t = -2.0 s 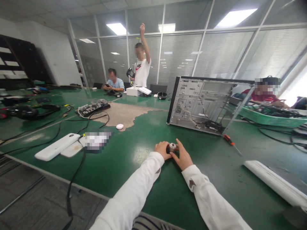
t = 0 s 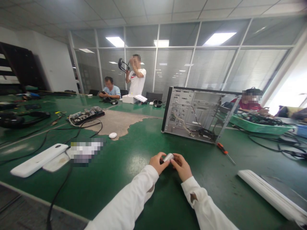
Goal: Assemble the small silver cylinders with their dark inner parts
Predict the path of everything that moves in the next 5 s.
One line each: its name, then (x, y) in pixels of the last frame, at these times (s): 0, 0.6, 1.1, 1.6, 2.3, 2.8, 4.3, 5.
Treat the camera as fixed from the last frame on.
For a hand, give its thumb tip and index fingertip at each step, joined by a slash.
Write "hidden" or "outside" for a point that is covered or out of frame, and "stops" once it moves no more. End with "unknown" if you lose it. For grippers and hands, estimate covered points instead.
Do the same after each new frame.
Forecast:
small silver cylinder: (168, 158) (168, 158) (169, 158) (171, 160) (174, 161) (177, 161) (176, 161) (171, 161)
left hand: (169, 162)/(167, 157) (166, 157)/(164, 154) (168, 160)/(165, 152) (172, 166)/(173, 155) (177, 171)/(187, 167) (177, 173)/(176, 155) (175, 165)/(173, 159) (173, 169)/(174, 162)
right hand: (172, 160)/(173, 155) (173, 159)/(174, 158) (174, 160)/(174, 160) (176, 159)/(175, 160) (176, 158)/(173, 159) (180, 158)/(179, 153) (178, 158)/(180, 153) (172, 165)/(172, 159)

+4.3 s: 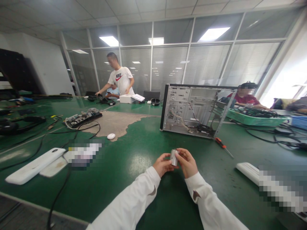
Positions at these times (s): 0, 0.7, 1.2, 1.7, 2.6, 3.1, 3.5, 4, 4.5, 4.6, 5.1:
small silver cylinder: (174, 158) (169, 159) (169, 160) (169, 160) (167, 159) (164, 157) (165, 157) (165, 157) (169, 160) (170, 160) (212, 151)
left hand: (173, 162)/(172, 156) (172, 167)/(173, 159) (169, 169)/(169, 158) unknown
right hand: (177, 155)/(178, 150) (170, 162)/(170, 156) (171, 168)/(169, 156) (171, 161)/(169, 154) (180, 154)/(179, 154) (180, 160)/(180, 157) (185, 156)/(183, 154) (185, 157)/(183, 154) (171, 165)/(167, 155) (171, 166)/(167, 156) (208, 153)/(211, 147)

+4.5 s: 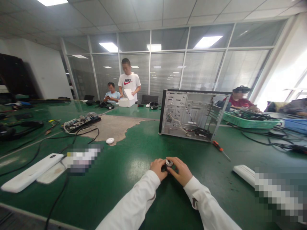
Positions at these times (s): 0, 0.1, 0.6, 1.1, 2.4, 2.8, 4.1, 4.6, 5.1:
small silver cylinder: (168, 164) (169, 164) (209, 155) (225, 165) (228, 172) (228, 172) (228, 172) (228, 170) (225, 162)
right hand: (170, 169)/(166, 159) (170, 170)/(166, 160) (205, 156)/(208, 151) (223, 166)/(225, 162) (181, 167)/(176, 168) (225, 159)/(223, 157) (230, 162)/(230, 161) (227, 163)/(231, 162) (222, 160)/(225, 158)

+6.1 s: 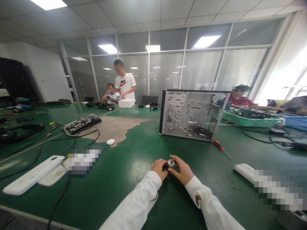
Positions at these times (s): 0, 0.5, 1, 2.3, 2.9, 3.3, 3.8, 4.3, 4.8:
left hand: (166, 171)/(169, 165) (165, 172)/(169, 165) (167, 174)/(169, 165) (169, 166)/(168, 160) (165, 156)/(167, 160) (165, 157)/(166, 159) (169, 163)/(165, 156) (170, 168)/(168, 157) (168, 170)/(173, 160)
right hand: (171, 169)/(170, 157) (191, 155)/(188, 156) (184, 155)/(183, 155) (174, 165)/(173, 157) (175, 165)/(173, 158) (175, 165)/(173, 158) (175, 164)/(174, 159) (175, 164)/(174, 160) (176, 163)/(174, 161)

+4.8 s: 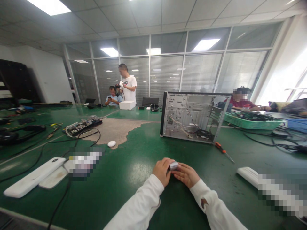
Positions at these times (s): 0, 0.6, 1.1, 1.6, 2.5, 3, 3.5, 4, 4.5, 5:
small silver cylinder: (174, 166) (174, 167) (177, 168) (175, 164) (174, 164) (174, 164) (174, 166) (173, 165) (168, 164) (168, 166)
left hand: (170, 173)/(175, 162) (173, 171)/(177, 161) (177, 173)/(177, 161) (176, 171)/(175, 162) (174, 173)/(170, 162) (171, 163)/(168, 160) (178, 172)/(173, 164) (174, 172)/(174, 164) (170, 171)/(170, 161) (171, 175)/(169, 163)
right hand: (178, 166)/(176, 164) (178, 165)/(177, 166) (179, 163)/(176, 164) (180, 165)/(178, 157) (176, 169)/(175, 159) (178, 166)/(177, 158) (177, 167)/(177, 162) (174, 169)/(173, 162) (173, 172)/(171, 159) (175, 170)/(174, 160)

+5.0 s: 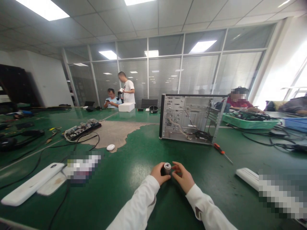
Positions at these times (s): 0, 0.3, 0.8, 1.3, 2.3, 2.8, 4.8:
left hand: (170, 178)/(168, 166) (169, 176)/(166, 166) (171, 178)/(170, 169) (171, 178)/(170, 169) (169, 170)/(164, 161) (152, 157)/(155, 158) (159, 158)/(165, 162)
right hand: (174, 174)/(173, 163) (175, 172)/(174, 164) (173, 172)/(170, 167) (175, 170)/(172, 170) (185, 162)/(186, 161) (191, 161)/(192, 161) unknown

